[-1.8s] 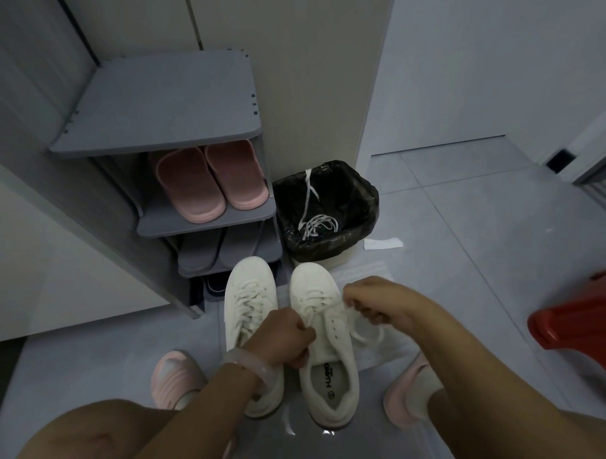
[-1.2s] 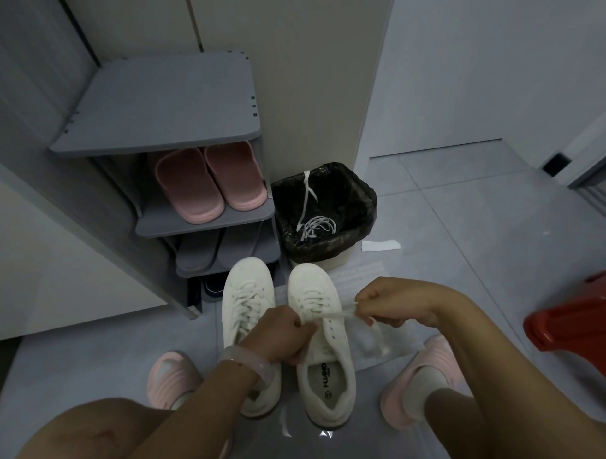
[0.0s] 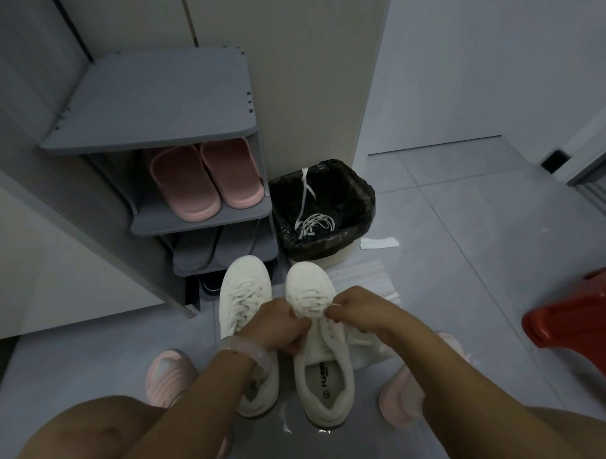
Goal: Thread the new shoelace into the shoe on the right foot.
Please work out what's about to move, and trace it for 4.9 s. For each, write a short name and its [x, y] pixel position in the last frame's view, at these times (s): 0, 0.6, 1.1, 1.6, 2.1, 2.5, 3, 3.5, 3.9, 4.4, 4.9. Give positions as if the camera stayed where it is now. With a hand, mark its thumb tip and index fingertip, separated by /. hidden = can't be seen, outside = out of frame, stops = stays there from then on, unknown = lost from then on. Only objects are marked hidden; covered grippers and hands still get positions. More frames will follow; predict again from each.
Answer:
white shoelace: [317, 307] [326, 309] [316, 303] [315, 301] [308, 300] [317, 306] [334, 291] [337, 294] [304, 299] [314, 304] [313, 300]
left hand: [309, 317]/[303, 333] [303, 306]/[303, 311] [301, 290]/[306, 295] [305, 294]/[305, 296] [297, 299]/[301, 304] [310, 315]/[304, 327] [324, 301]/[321, 299] [326, 295]/[325, 304] [243, 248]/[256, 268] [304, 299]/[306, 314] [328, 317]/[332, 312]
right hand: [325, 311]/[339, 320] [333, 309]/[351, 322] [323, 314]/[324, 314] [318, 315]/[313, 317] [311, 320]/[311, 322] [334, 310]/[340, 317] [361, 247]/[370, 256] [352, 292]/[336, 291] [343, 304]/[332, 305] [337, 309]/[329, 309] [329, 310]/[333, 320]

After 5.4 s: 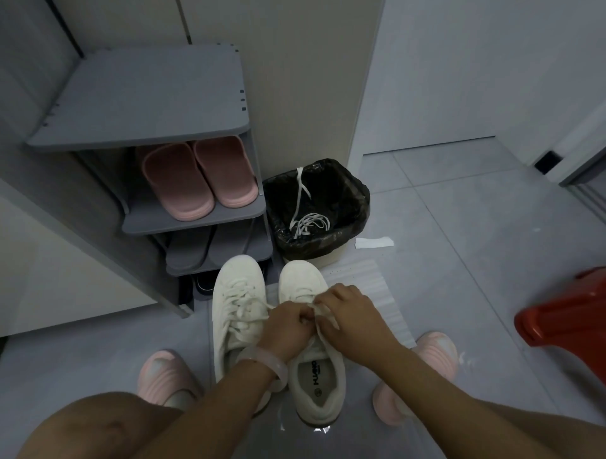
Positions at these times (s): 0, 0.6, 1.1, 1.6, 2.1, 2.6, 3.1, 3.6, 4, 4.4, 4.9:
white shoelace: [301, 298] [290, 308] [277, 307] [304, 301] [309, 299] [306, 305] [307, 304] [300, 300] [300, 301] [306, 303] [305, 315]
left hand: [310, 313]/[313, 322] [252, 266]/[256, 281] [191, 202]/[192, 222] [303, 311]/[298, 307] [309, 306]/[300, 306] [305, 319]/[303, 329] [308, 308]/[303, 304] [310, 320]/[303, 329] [320, 325]/[318, 323] [312, 319]/[314, 324] [306, 310]/[309, 317]
right hand: [315, 322]/[318, 313] [333, 305]/[318, 288] [318, 308]/[301, 309] [317, 305]/[318, 297] [336, 252]/[324, 248] [302, 315]/[306, 285] [314, 312]/[319, 312] [318, 298]/[312, 300] [319, 294]/[322, 290] [329, 320]/[337, 316] [312, 333]/[308, 311]

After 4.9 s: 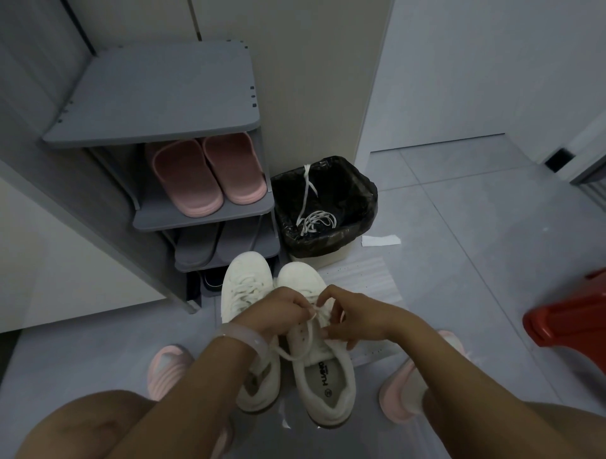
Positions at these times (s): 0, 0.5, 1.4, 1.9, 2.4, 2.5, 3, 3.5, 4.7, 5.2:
white shoelace: [313, 311] [313, 307] [313, 307] [311, 306] [311, 304] [311, 304] [312, 308] [317, 310] [313, 304] [297, 305]
left hand: [314, 307]/[318, 314] [313, 313]/[312, 321] [313, 314]/[300, 330] [313, 315]/[297, 327] [307, 312]/[292, 329] [308, 313]/[291, 327] [314, 316]/[298, 332] [316, 317]/[310, 331] [294, 283]/[294, 287] [292, 272]/[295, 280]
right hand: [321, 329]/[317, 308] [324, 310]/[326, 312] [314, 332]/[314, 301] [324, 318]/[325, 317] [338, 323]/[336, 305] [330, 320]/[334, 309] [312, 331]/[331, 316] [310, 331]/[314, 292] [329, 295]/[327, 300] [314, 302]/[312, 318]

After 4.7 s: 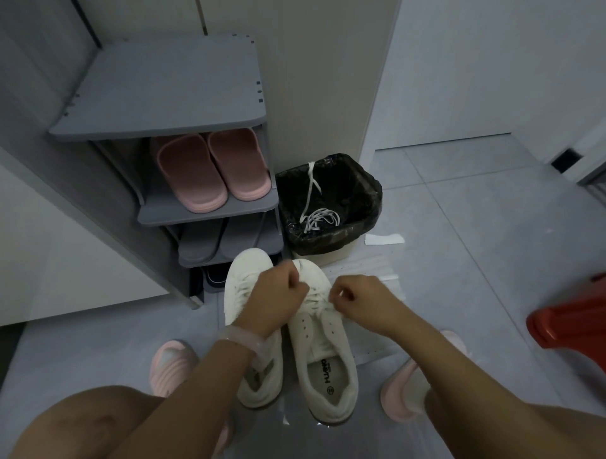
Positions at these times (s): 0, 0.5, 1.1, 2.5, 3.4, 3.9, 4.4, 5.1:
white shoelace: [316, 301] [300, 302] [310, 299] [314, 296] [313, 299] [317, 304] [352, 309] [329, 298]
left hand: [298, 280]/[298, 284] [296, 269]/[299, 278] [294, 297]/[299, 299] [309, 313]/[295, 329] [298, 288]/[302, 297] [316, 309]/[299, 321] [316, 315]/[297, 343] [320, 311]/[310, 310]
right hand: [332, 293]/[330, 298] [317, 300]/[315, 315] [311, 319]/[301, 320] [329, 291]/[329, 296] [320, 306]/[331, 311] [323, 307]/[325, 315] [401, 302]/[405, 315] [348, 292]/[341, 284]

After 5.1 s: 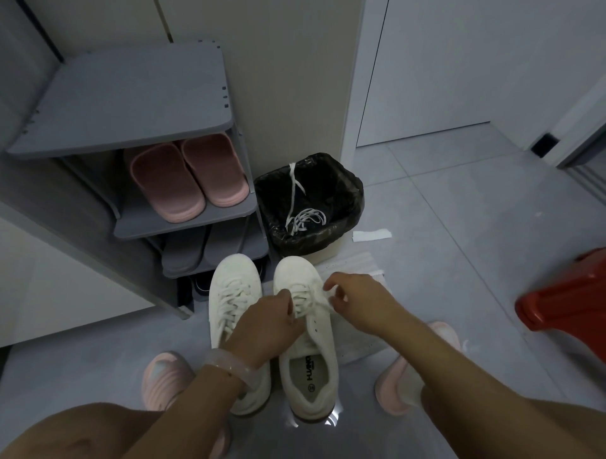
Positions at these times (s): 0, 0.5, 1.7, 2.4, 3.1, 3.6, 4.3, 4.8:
white shoelace: [312, 298] [348, 294] [347, 283] [293, 306] [294, 298] [295, 299] [278, 304] [302, 301]
left hand: [303, 312]/[293, 312] [298, 297]/[302, 295] [327, 285]/[329, 292] [268, 279]/[269, 282] [308, 324]/[315, 317] [308, 321]/[310, 326] [224, 228]/[221, 239] [293, 314]/[286, 321]
right hand: [330, 291]/[324, 283] [402, 197]/[398, 184] [370, 262]/[367, 251] [328, 303]/[323, 307] [329, 322]/[329, 317] [328, 342]/[329, 335] [305, 334]/[298, 304] [318, 283]/[319, 290]

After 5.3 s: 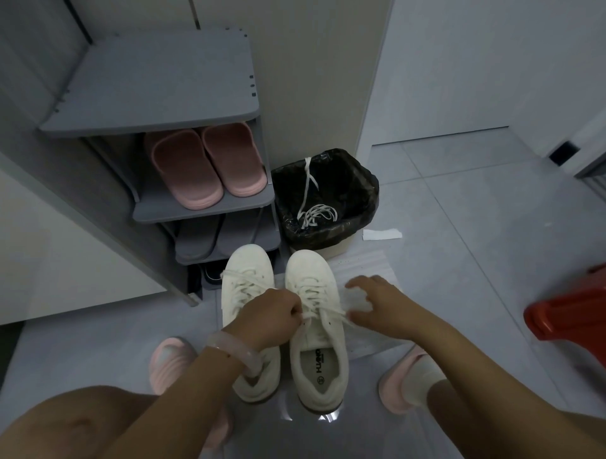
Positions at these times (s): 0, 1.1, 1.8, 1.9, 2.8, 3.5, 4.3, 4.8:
white shoelace: [320, 306] [307, 282] [307, 285] [306, 281] [314, 286] [314, 288] [322, 291] [328, 308]
left hand: [301, 306]/[298, 317] [308, 258]/[320, 261] [316, 279]/[316, 277] [308, 281]/[306, 276] [291, 308]/[289, 309] [302, 307]/[291, 313] [298, 316]/[291, 300] [307, 303]/[308, 302]
right hand: [344, 312]/[341, 291] [294, 320]/[288, 307] [301, 301]/[294, 286] [314, 278]/[308, 275] [333, 286]/[330, 262] [320, 311]/[316, 317] [355, 271]/[347, 275] [344, 295]/[345, 294]

